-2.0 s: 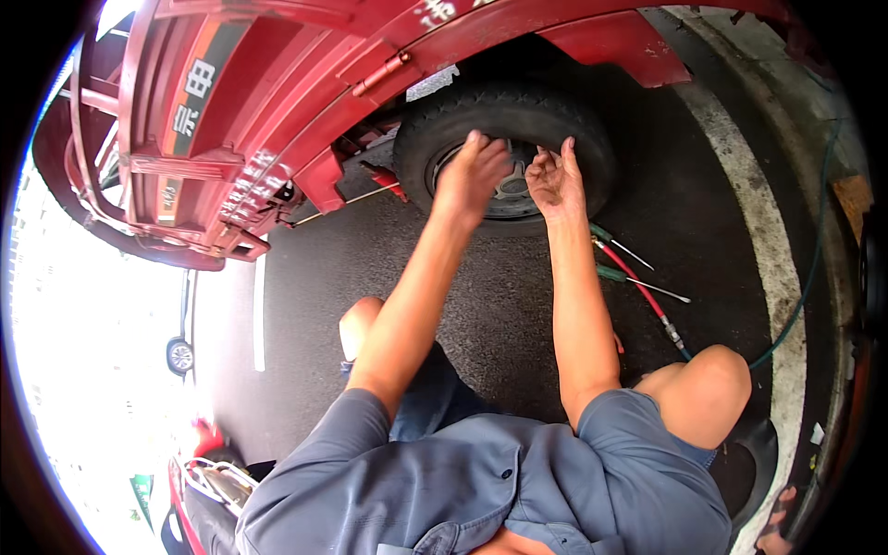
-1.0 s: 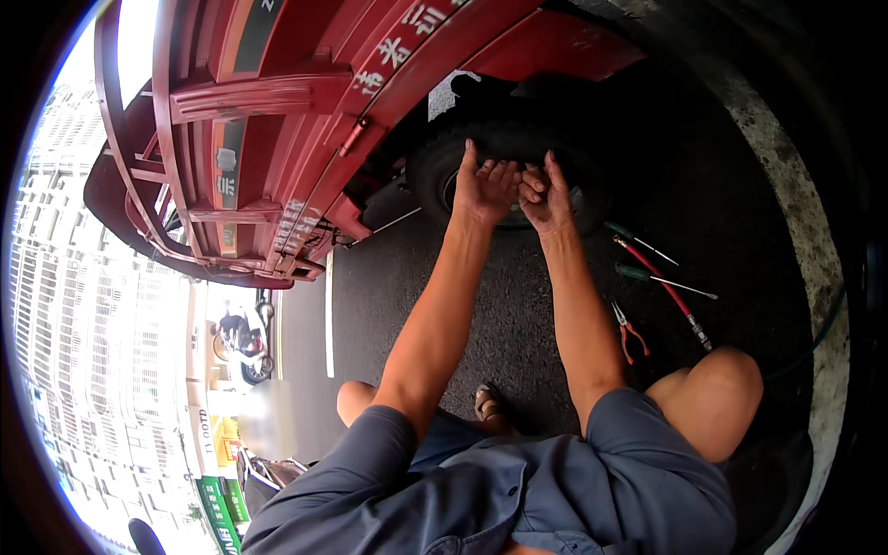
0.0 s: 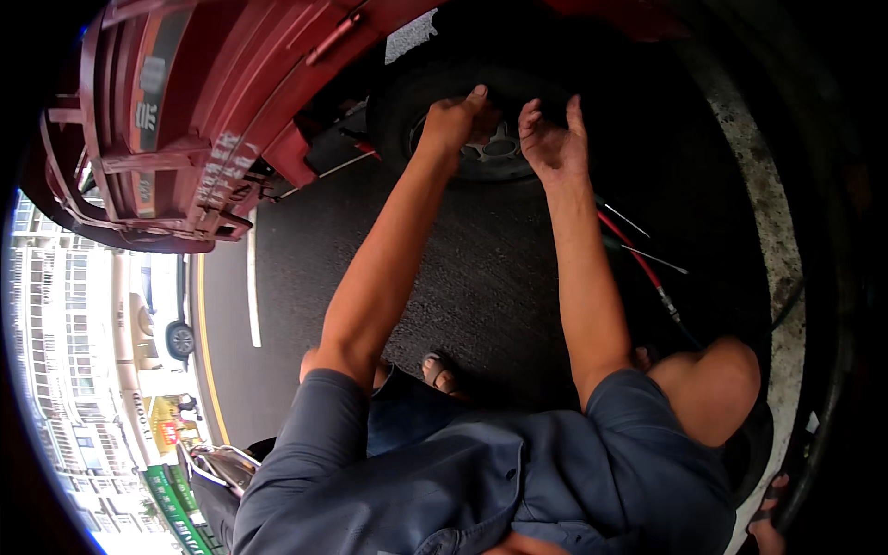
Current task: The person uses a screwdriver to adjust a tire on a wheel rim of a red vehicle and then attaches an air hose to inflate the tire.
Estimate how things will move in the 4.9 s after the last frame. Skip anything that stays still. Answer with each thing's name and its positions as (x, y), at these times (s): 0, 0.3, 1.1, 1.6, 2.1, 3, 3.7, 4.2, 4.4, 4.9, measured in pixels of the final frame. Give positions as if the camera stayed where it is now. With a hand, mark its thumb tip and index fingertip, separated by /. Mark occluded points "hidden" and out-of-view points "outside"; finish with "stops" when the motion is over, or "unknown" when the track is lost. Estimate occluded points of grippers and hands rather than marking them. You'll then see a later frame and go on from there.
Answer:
black tire on metal wheel rim: (479, 125) (470, 124) (478, 129) (439, 124) (434, 136) (433, 127) (439, 118) (451, 118) (456, 120) (480, 123)
left hand: (483, 87)/(490, 105) (497, 83)/(509, 101) (458, 111)/(454, 91) (406, 135)/(400, 116) (405, 128)/(391, 107) (404, 139)/(401, 122) (404, 144)/(398, 126) (403, 145)/(394, 124) (399, 149)/(395, 130) (372, 143)/(391, 128)
right hand: (573, 95)/(536, 95) (597, 119)/(592, 118) (556, 34)/(576, 30) (494, 14)/(514, 3) (460, 21)/(481, 7) (472, 43)/(479, 12) (504, 40)/(521, 8) (550, 42)/(574, 21) (551, 44)/(573, 22) (546, 52)/(575, 34)

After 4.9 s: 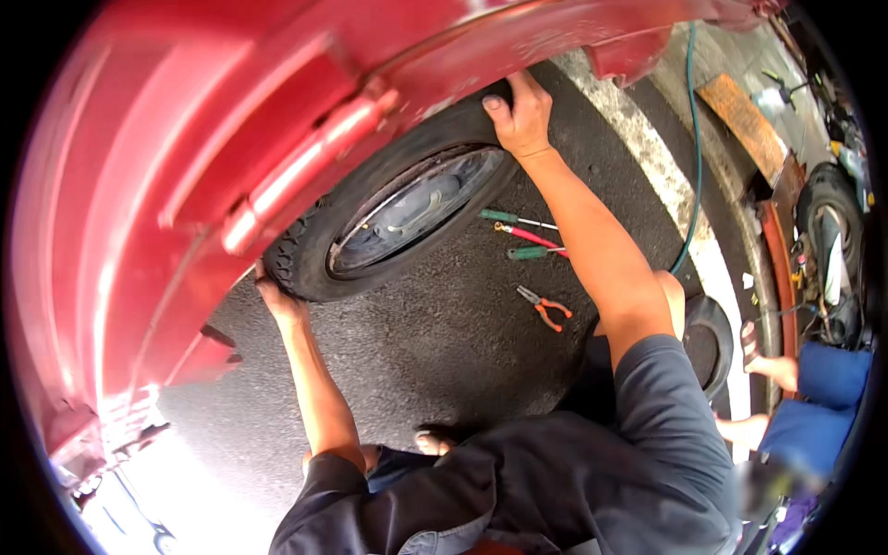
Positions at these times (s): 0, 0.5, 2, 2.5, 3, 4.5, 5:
black tire on metal wheel rim: (402, 201) (402, 192) (396, 181) (392, 183) (396, 189) (406, 177) (374, 216)
left hand: (259, 268)/(263, 234) (246, 251)/(266, 222) (235, 238)/(260, 215) (227, 253)/(247, 225) (328, 273)/(297, 266) (340, 260)/(294, 238) (334, 270)/(290, 245)
right hand: (478, 95)/(493, 62) (465, 105)/(489, 66) (499, 74)/(504, 68) (513, 68)/(514, 69) (529, 74)/(520, 70) (543, 74)/(555, 82) (424, 99)/(431, 33)

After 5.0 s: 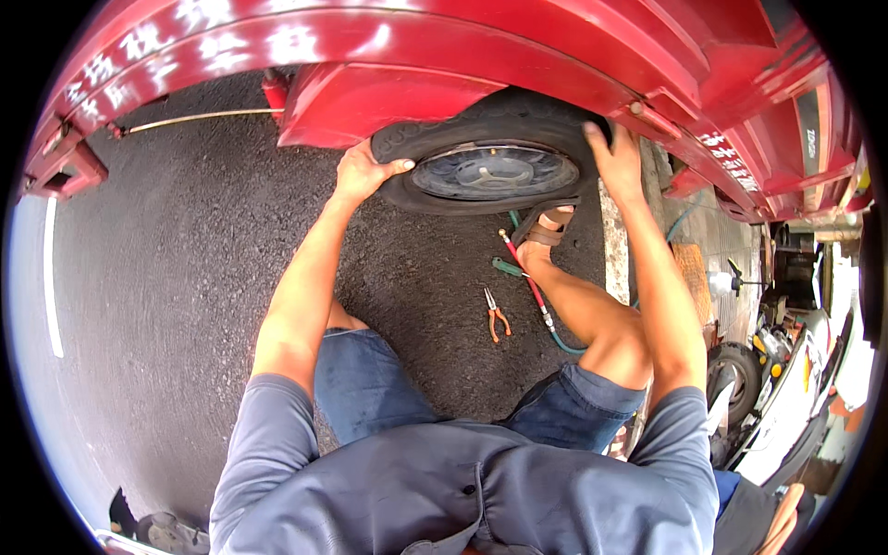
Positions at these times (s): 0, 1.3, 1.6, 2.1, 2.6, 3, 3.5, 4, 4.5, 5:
long green-handled screwdriver: (519, 272) (519, 272) (532, 283) (479, 232) (485, 205) (478, 194) (476, 187) (463, 238) (480, 223) (478, 200)
left hand: (415, 166)/(380, 123) (438, 143)/(416, 100) (446, 147)/(423, 111) (447, 148)/(423, 112) (445, 149)/(422, 116) (445, 149)/(422, 117) (440, 146)/(429, 120) (439, 146)/(429, 122) (445, 148)/(424, 116) (441, 150)/(426, 124)
right hand: (587, 125)/(612, 100) (512, 274)/(517, 267) (510, 265)/(515, 270) (504, 251)/(510, 246) (524, 222)/(521, 206) (526, 206)/(514, 194) (512, 198)/(510, 194) (465, 249)/(474, 272) (495, 239)/(500, 230) (497, 207)/(504, 206)

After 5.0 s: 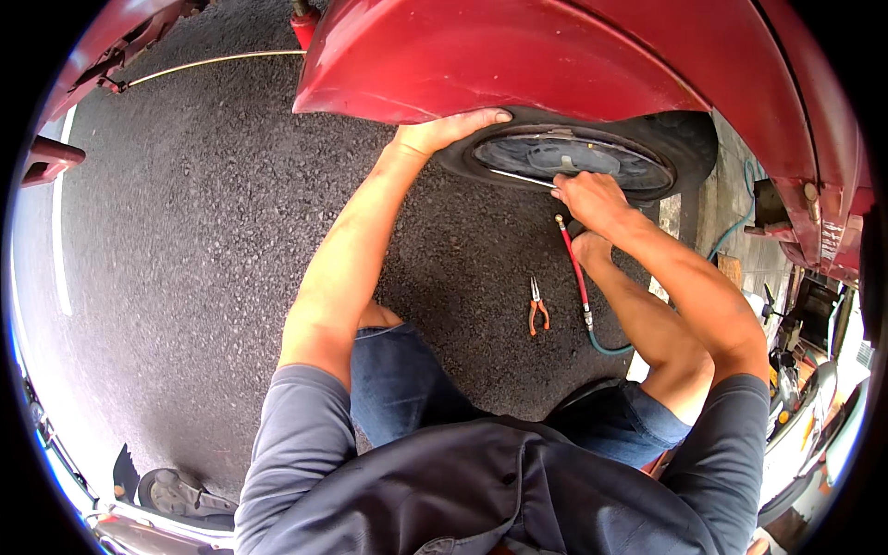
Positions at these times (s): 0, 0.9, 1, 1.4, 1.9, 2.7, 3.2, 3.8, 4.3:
black tire on metal wheel rim: (574, 153) (578, 155) (580, 153) (578, 157) (570, 155) (572, 141) (567, 131) stops
long green-handled screwdriver: (538, 182) (536, 186) (536, 185) (513, 214) (491, 209) (499, 206) (492, 204) (496, 205) (484, 231)
left hand: (511, 122)/(493, 85) (511, 120)/(496, 84) (509, 118)/(497, 83) (509, 119)/(498, 88) (504, 128)/(499, 96) (480, 146)/(433, 87) (471, 139)/(438, 109) stops
right hand: (559, 194)/(567, 192) (547, 197)/(556, 195) (544, 192)/(554, 192) (511, 223)/(515, 246) (486, 219)/(488, 230) (490, 216)/(495, 225) (485, 214)/(488, 223) (488, 223)/(492, 228) (470, 258)/(473, 257)

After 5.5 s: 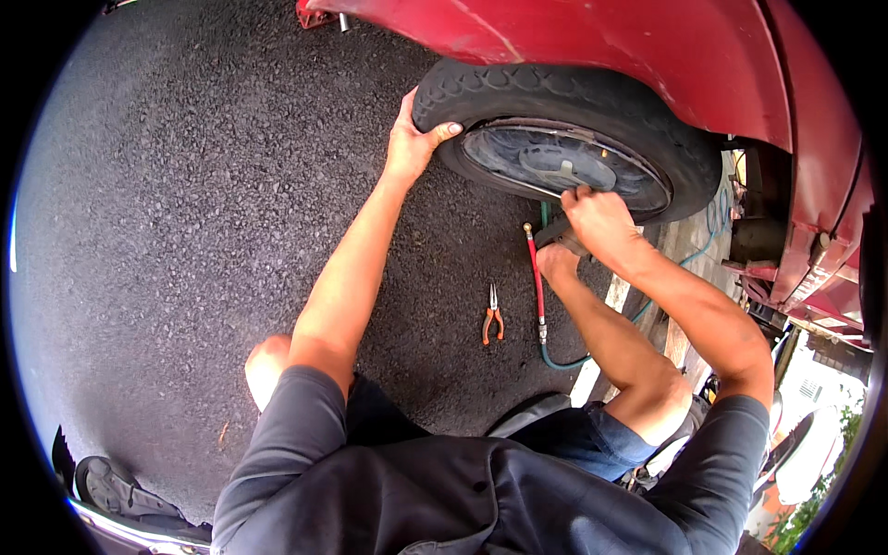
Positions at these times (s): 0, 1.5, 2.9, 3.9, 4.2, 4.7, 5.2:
long green-handled screwdriver: (544, 191) (509, 228) (497, 231) (505, 221) (515, 218) (577, 206) (496, 300)
left hand: (463, 129)/(429, 87) (466, 129)/(430, 86) (482, 171)/(454, 151) (474, 127)/(433, 83) (469, 152)/(444, 124) (468, 151)/(455, 150) (469, 153)/(468, 169)
right hand: (578, 213)/(579, 206) (504, 244)/(510, 256) (486, 259)/(491, 248) (496, 249)/(512, 238) (514, 242)/(528, 229) (610, 223)/(613, 211) (530, 263)/(532, 264)

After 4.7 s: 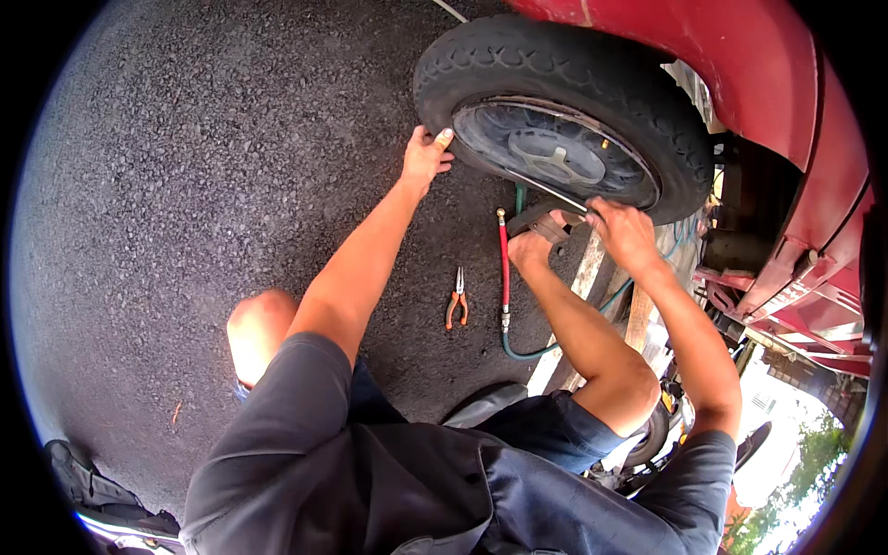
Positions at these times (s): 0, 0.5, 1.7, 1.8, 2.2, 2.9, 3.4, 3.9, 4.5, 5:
long green-handled screwdriver: (562, 197) (463, 285) (424, 292) stops
short green-handled screwdriver: (520, 198) (520, 198) (561, 191) (558, 190) (565, 192) (574, 195) (541, 186) (532, 185) (517, 200) (500, 217)
left hand: (452, 130)/(437, 128) (453, 133)/(447, 149) (454, 134)/(447, 148) (454, 136)/(446, 151) (505, 178)/(496, 183) (521, 174)/(503, 176) (520, 178)/(522, 180) (522, 179)/(521, 179) (463, 149)/(444, 148) (464, 150)/(453, 148)
right hand: (590, 219)/(594, 207) (501, 250)/(503, 252) (592, 196)/(595, 196) (591, 196)/(595, 196) (594, 211)/(598, 202) (600, 218)/(607, 200) (569, 208)/(572, 190) (558, 210)/(561, 190) (510, 215)/(514, 221) (489, 234)/(505, 227)

